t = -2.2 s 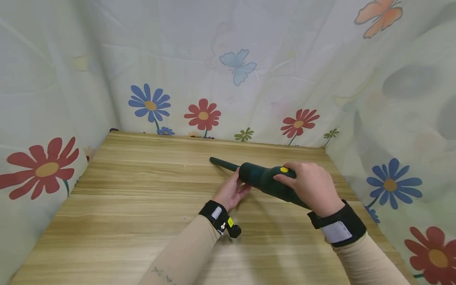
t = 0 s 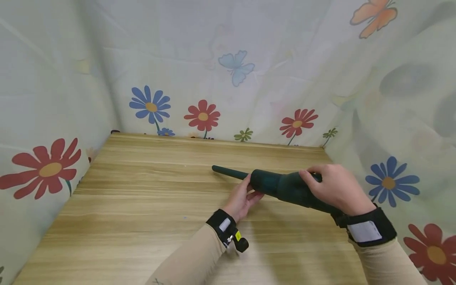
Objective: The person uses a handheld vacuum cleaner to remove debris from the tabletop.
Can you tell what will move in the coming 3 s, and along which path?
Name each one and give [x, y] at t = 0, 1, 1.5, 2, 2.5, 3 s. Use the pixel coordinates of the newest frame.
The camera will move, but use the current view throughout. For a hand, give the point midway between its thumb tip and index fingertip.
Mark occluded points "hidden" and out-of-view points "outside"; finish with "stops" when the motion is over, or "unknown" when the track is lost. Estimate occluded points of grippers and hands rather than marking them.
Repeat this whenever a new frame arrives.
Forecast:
dark green handheld vacuum cleaner: [276, 185] [242, 174] [253, 179] [261, 186] [262, 187] [252, 178]
left hand: [257, 175] [225, 167] [234, 176] [240, 188] [241, 190] [228, 174]
right hand: [303, 173] [261, 162] [276, 164] [286, 161] [287, 162] [282, 167]

